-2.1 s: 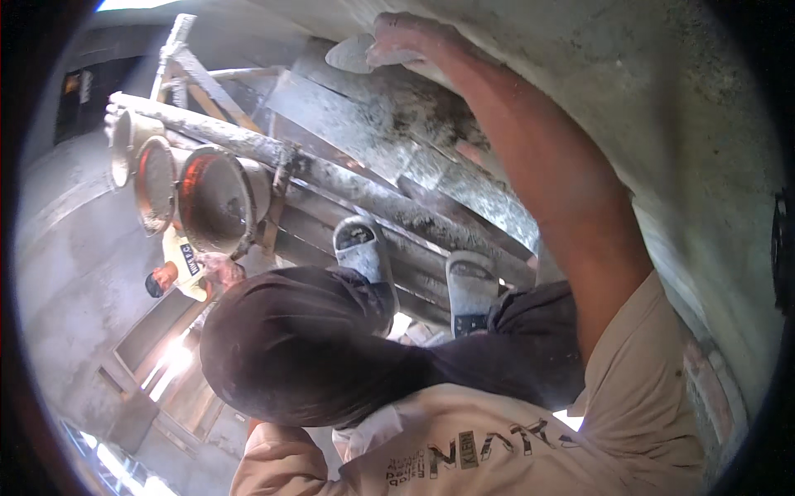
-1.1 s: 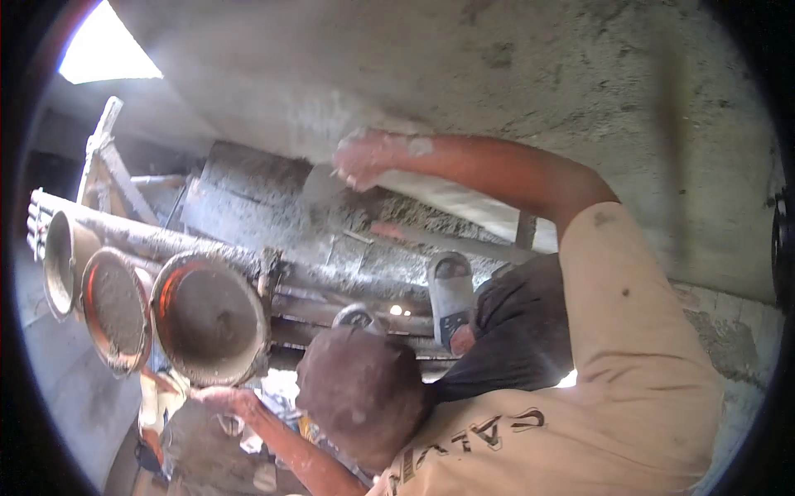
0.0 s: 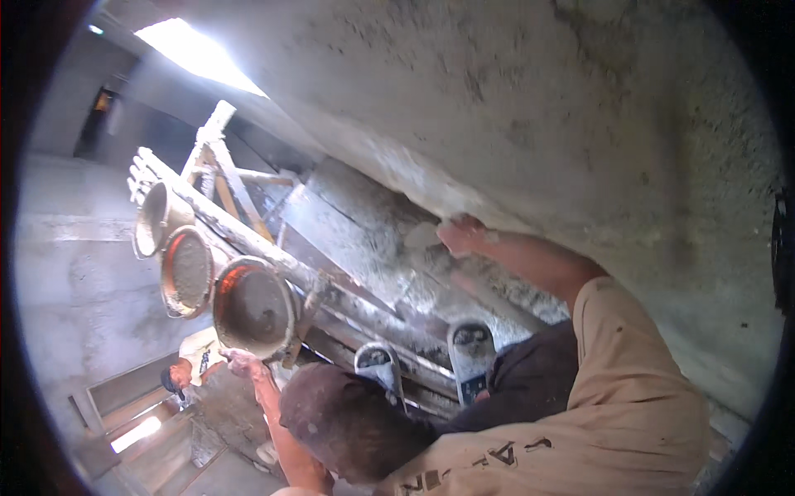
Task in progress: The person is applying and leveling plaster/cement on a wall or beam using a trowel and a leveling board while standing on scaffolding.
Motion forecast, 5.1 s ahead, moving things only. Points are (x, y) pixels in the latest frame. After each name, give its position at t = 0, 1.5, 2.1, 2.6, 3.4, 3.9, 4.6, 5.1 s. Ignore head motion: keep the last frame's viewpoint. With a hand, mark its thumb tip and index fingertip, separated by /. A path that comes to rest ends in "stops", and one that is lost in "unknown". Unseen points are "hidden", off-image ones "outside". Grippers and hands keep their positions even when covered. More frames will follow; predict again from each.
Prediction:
pointed steel trowel with wooden handle: (426, 236) (444, 222) (269, 264) (284, 310) (253, 306) (251, 296) (254, 295) (262, 299)
left hand: (235, 349)/(223, 351) (319, 361)/(317, 359) (225, 329)/(244, 325) (225, 326)/(246, 319) (230, 325)/(245, 318) (228, 324)/(243, 317) (225, 327)/(242, 319) (222, 329)/(240, 321)
right hand: (455, 247)/(451, 241) (479, 233)/(479, 225) (268, 262)/(270, 251) (287, 304)/(291, 286) (241, 292)/(242, 287) (248, 286)/(241, 280) (263, 291)/(267, 276) (279, 297)/(288, 284)

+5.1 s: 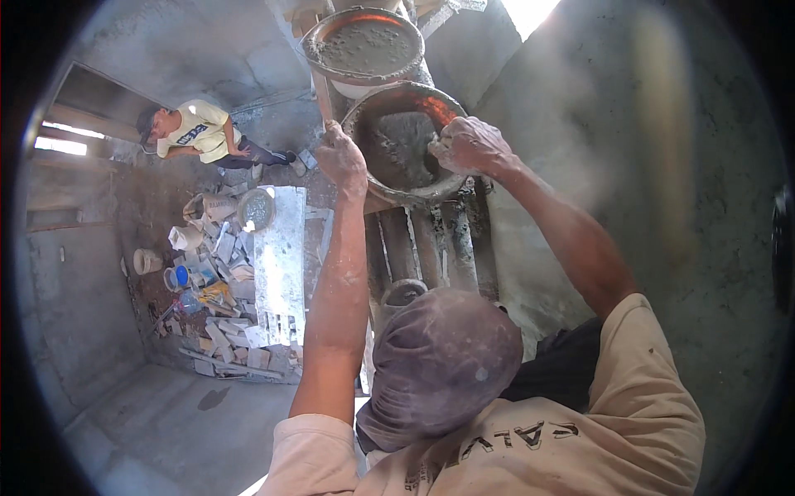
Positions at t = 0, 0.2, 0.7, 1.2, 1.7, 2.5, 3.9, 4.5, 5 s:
pointed steel trowel with wooden handle: (415, 141) (418, 150) (408, 158) (437, 143) (555, 126) (422, 149) (486, 91) (423, 137) (671, 38)
mortar-coated orange bucket: (405, 143) (404, 144) (404, 144) (394, 141) (377, 142) (412, 139) (396, 146) (397, 145) (405, 146)
left hand: (331, 118)/(343, 131) (329, 122)/(344, 137) (324, 124)/(333, 134) (317, 129)/(316, 127) (309, 137)/(307, 130) (337, 119)/(344, 130) (323, 125)/(327, 140) (326, 132)/(329, 134) (331, 125)/(333, 134)
right hand: (441, 158)/(454, 158) (446, 158)/(455, 158) (434, 166)/(447, 172) (455, 166)/(467, 166) (608, 167)/(596, 168) (442, 158)/(447, 149) (526, 98)/(528, 92) (457, 154)/(470, 143) (653, 26)/(649, 37)

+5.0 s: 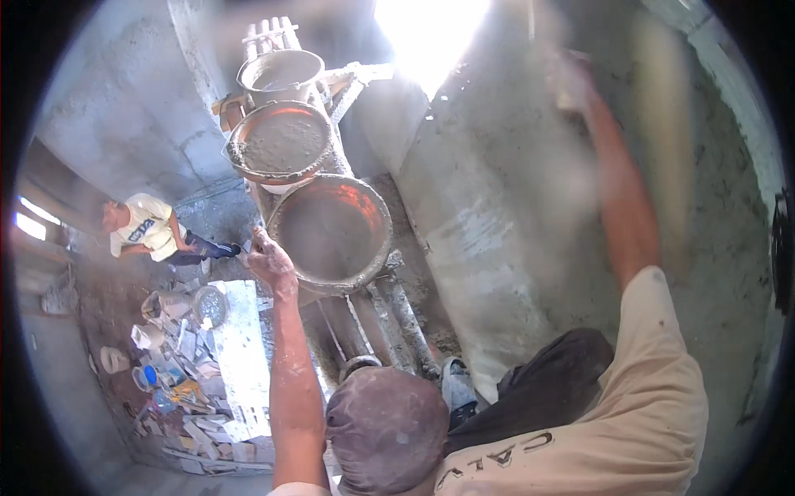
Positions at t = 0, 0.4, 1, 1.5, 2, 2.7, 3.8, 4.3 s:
pointed steel trowel with wooden handle: (554, 56) (344, 210) (360, 171) (571, 48) (340, 260) (484, 81) (355, 259) (347, 221)
left hand: (256, 229)/(260, 236) (252, 225)/(265, 234) (246, 235)/(253, 235) (251, 234)/(258, 240) (261, 227)/(261, 234) (247, 233)/(249, 237) (279, 220)/(290, 232) (244, 233)/(249, 237)
right hand: (535, 51)/(533, 64) (377, 219)/(378, 214) (395, 177)/(397, 163) (552, 33)/(550, 43) (367, 254)/(365, 248) (491, 79)/(480, 87) (375, 264)/(377, 255) (383, 242)/(383, 225)

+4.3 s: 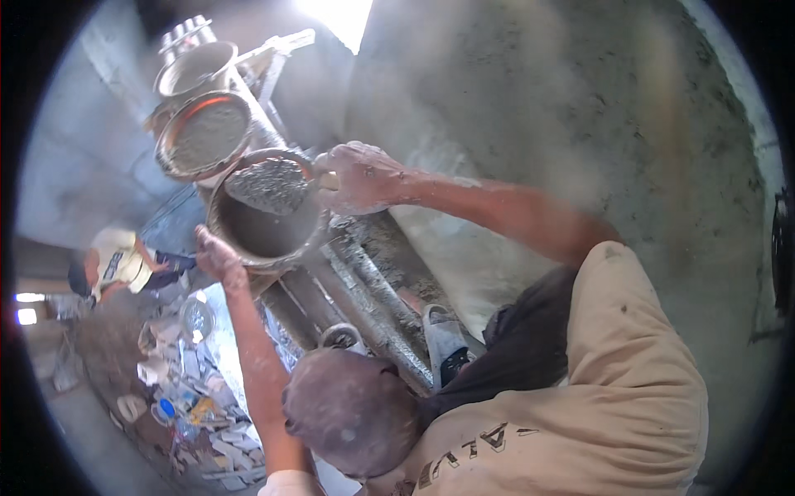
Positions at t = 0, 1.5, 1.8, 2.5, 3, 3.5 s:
pointed steel trowel with wooden handle: (283, 185) (323, 211) (339, 141) (526, 181) (333, 162) (323, 201)
mortar-coated orange bucket: (268, 208) (284, 206) (266, 209) (275, 203) (296, 195) (267, 208)
left hand: (198, 227)/(205, 229) (219, 203)/(237, 212) (193, 226)/(200, 232) (195, 229)/(185, 222) (228, 197)/(238, 204) (195, 225)/(199, 230)
right hand: (323, 197)/(322, 179) (345, 202)/(343, 187) (386, 151)/(390, 136) (531, 204)/(527, 202) (371, 175)/(373, 168) (374, 212)/(374, 203)

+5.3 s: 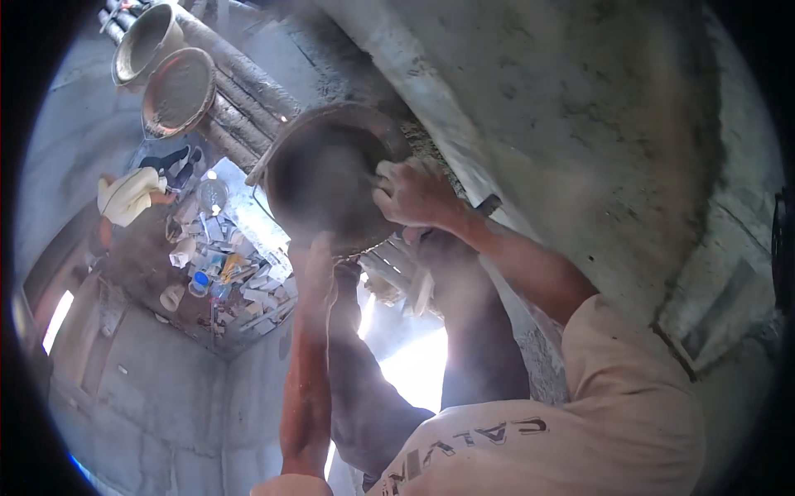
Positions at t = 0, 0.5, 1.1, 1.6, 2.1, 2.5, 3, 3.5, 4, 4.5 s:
pointed steel trowel with wooden handle: (365, 177) (437, 169) (436, 161) (506, 167) (438, 243) (454, 273) (478, 244) (426, 277) (475, 208) (424, 266)
mortar-coated orange bucket: (335, 179) (349, 216) (330, 228) (357, 226) (418, 231) (385, 246) (404, 258) (395, 250) (379, 259) (403, 241)
left hand: (332, 226)/(327, 214) (347, 271)/(337, 256) (326, 278)/(325, 272) (354, 274)/(345, 261) (405, 269)/(399, 262) (374, 288)/(367, 273) (387, 301)/(381, 283) (380, 300)/(374, 280) (365, 303)/(359, 283) (386, 288)/(384, 268)
right hand: (383, 185)/(393, 174) (454, 216)/(471, 207) (448, 202)/(456, 204) (514, 201)/(512, 206) (446, 244)/(452, 239) (468, 274)/(468, 275) (506, 271)/(508, 264) (466, 295)/(469, 292) (518, 243)/(516, 239) (460, 289)/(467, 280)

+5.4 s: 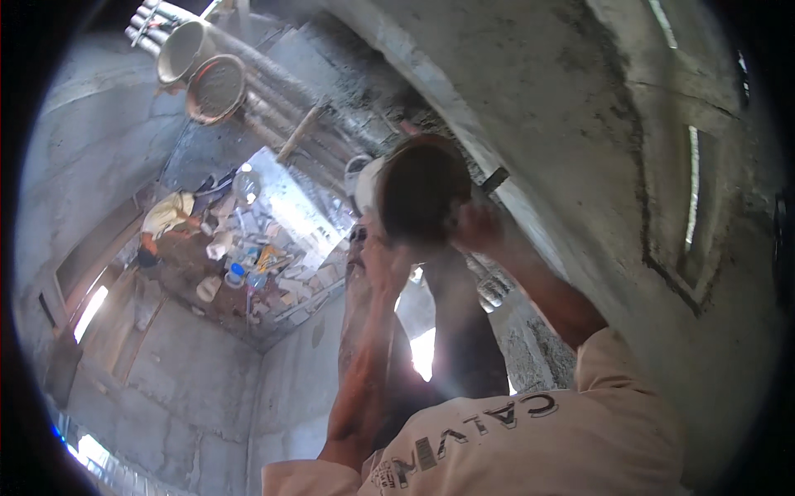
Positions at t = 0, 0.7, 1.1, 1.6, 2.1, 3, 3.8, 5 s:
pointed steel trowel with wooden handle: (445, 221) (531, 158) (462, 227) (479, 213) (477, 207) (567, 196) (441, 223) (499, 103)
mortar-coated orange bucket: (417, 195) (390, 213) (425, 199) (394, 208) (428, 219) (405, 239) (379, 218) (368, 200)
left hand: (389, 243)/(375, 220) (372, 252)/(369, 231) (392, 243)/(386, 230) (372, 246)/(363, 226) (402, 261)/(397, 242) (387, 271)/(374, 249) (360, 262)/(357, 240) (344, 251)/(345, 227)
right hand: (449, 220)/(457, 212) (572, 200)/(567, 199) (460, 223)/(467, 213) (531, 224)/(524, 227) (497, 232)/(504, 226) (599, 241)/(593, 237) (499, 237)/(498, 236) (482, 73)/(474, 96)

